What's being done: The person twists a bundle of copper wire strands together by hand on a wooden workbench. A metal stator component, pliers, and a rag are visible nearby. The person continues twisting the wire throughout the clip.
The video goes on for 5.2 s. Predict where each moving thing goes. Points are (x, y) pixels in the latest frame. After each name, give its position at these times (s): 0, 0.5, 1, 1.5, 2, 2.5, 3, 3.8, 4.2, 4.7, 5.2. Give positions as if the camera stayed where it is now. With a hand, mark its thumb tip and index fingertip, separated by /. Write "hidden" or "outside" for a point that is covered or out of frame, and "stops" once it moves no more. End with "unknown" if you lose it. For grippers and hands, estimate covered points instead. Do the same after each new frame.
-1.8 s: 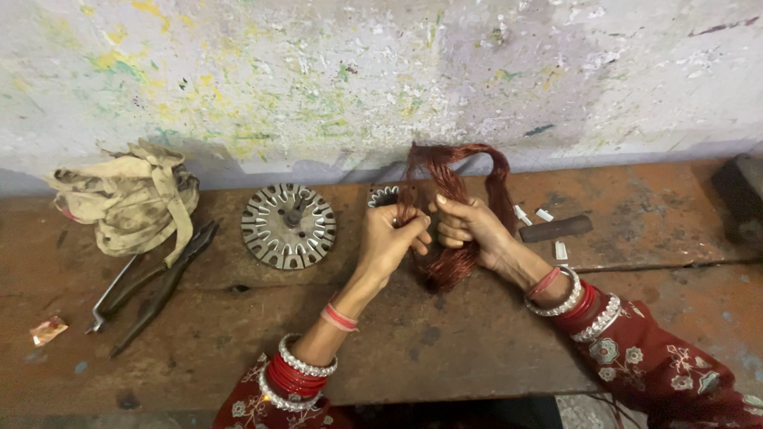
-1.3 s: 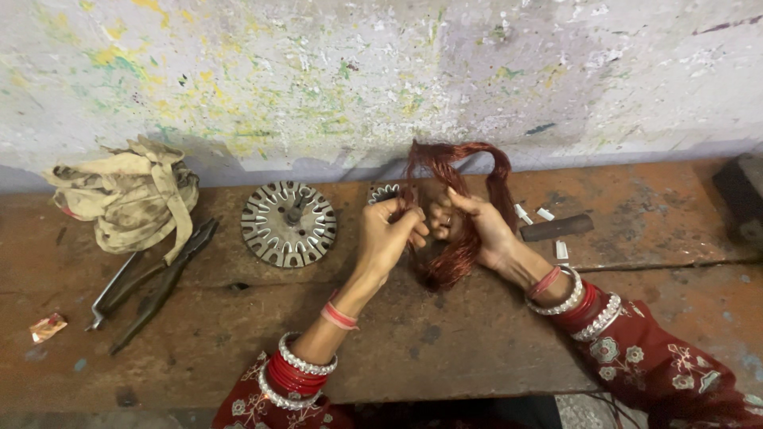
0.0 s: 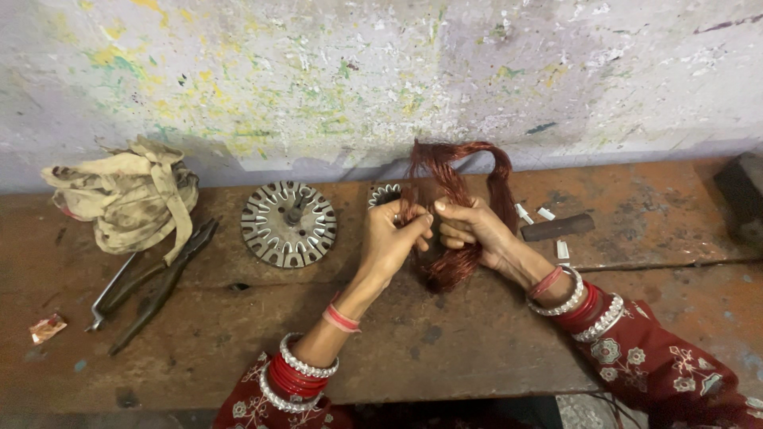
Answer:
right hand: (439, 203)/(444, 212) (440, 201)/(442, 210) (449, 194)/(451, 207) (454, 190)/(451, 205) (442, 198)/(452, 214) (439, 200)/(447, 212) (447, 196)/(444, 208) (440, 197)/(445, 211) stops

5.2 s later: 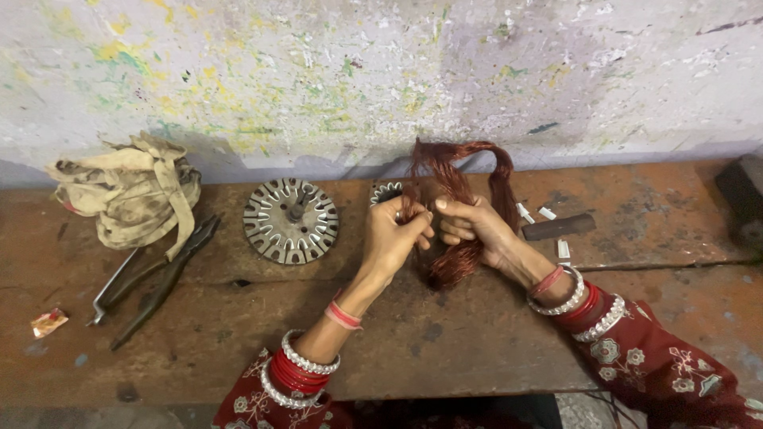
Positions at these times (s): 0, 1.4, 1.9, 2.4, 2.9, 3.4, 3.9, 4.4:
right hand: (439, 201)/(447, 213) (446, 198)/(444, 208) (454, 190)/(450, 207) (454, 187)/(451, 204) (437, 202)/(442, 212) (439, 201)/(455, 214) stops

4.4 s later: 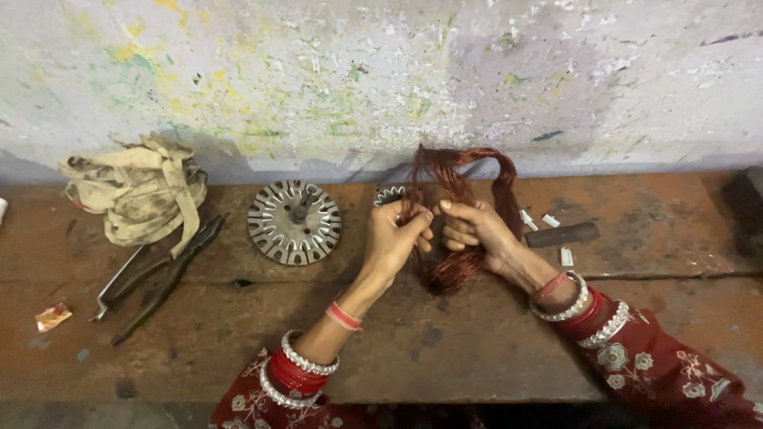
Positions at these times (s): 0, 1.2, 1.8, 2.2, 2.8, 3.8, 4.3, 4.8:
right hand: (446, 203)/(442, 213) (459, 193)/(453, 207) (451, 196)/(446, 207) (457, 194)/(437, 198) (461, 193)/(448, 195) (444, 206)/(443, 217) (457, 200)/(450, 211) (444, 209)/(451, 218)

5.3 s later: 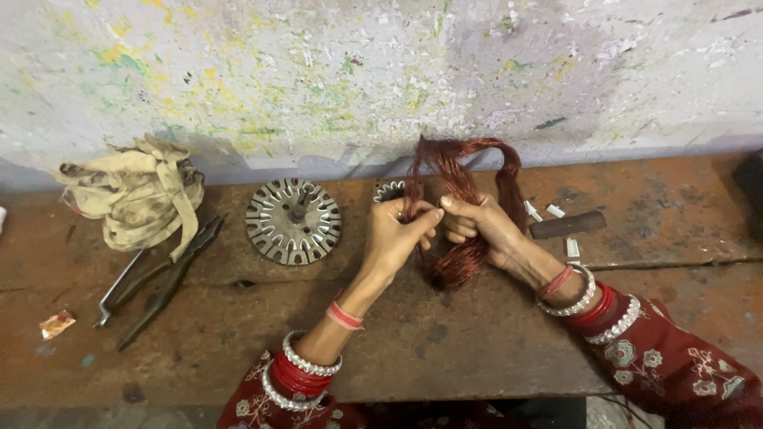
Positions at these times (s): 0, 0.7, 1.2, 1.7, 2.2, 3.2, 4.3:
left hand: (436, 214)/(436, 214) (430, 210)/(431, 215) (432, 215)/(431, 212) (424, 204)/(428, 208) (419, 204)/(426, 208) (437, 214)/(437, 217) (441, 223)/(439, 222)
right hand: (445, 200)/(457, 209) (456, 186)/(452, 201) (451, 193)/(459, 206) (454, 189)/(455, 205) (457, 187)/(453, 202) (447, 200)/(453, 207) (453, 192)/(452, 206)

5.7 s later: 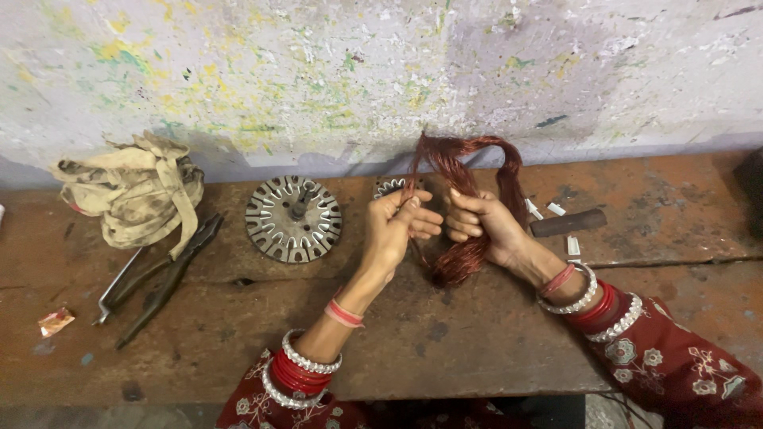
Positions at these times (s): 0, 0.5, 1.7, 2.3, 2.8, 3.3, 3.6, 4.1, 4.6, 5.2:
left hand: (413, 198)/(428, 197) (438, 216)/(437, 207) (434, 214)/(437, 214) (434, 213)/(436, 213) (429, 207)/(431, 208) (422, 198)/(427, 205) (415, 196)/(425, 205) (415, 201)/(419, 208) (427, 213)/(425, 200) (433, 216)/(430, 214)
right hand: (454, 192)/(451, 204) (449, 197)/(454, 208) (451, 192)/(463, 209) (448, 192)/(447, 205) (448, 187)/(459, 205) (448, 190)/(458, 208) (454, 186)/(451, 201) (459, 188)/(454, 203) (446, 201)/(449, 209) (442, 205)/(438, 210)

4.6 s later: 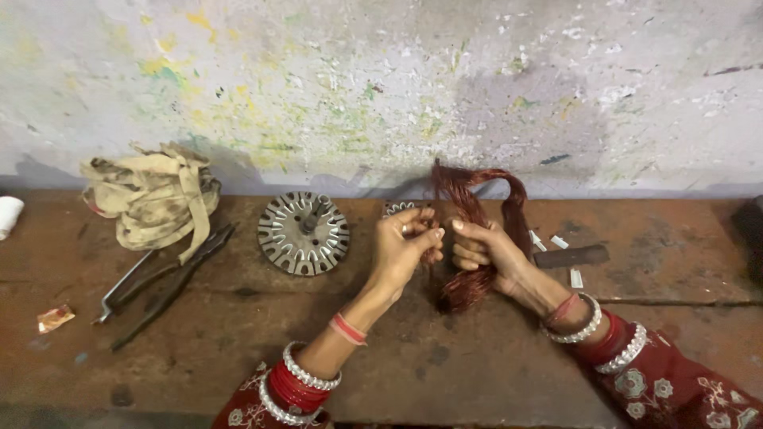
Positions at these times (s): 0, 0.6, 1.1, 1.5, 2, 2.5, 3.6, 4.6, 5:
left hand: (438, 233)/(437, 221) (444, 236)/(441, 234) (440, 231)/(442, 233) (446, 240)/(447, 237) (442, 241)/(443, 236) (443, 240)/(444, 239) (432, 224)/(435, 231) (443, 235)/(442, 238) (444, 241)/(442, 243)

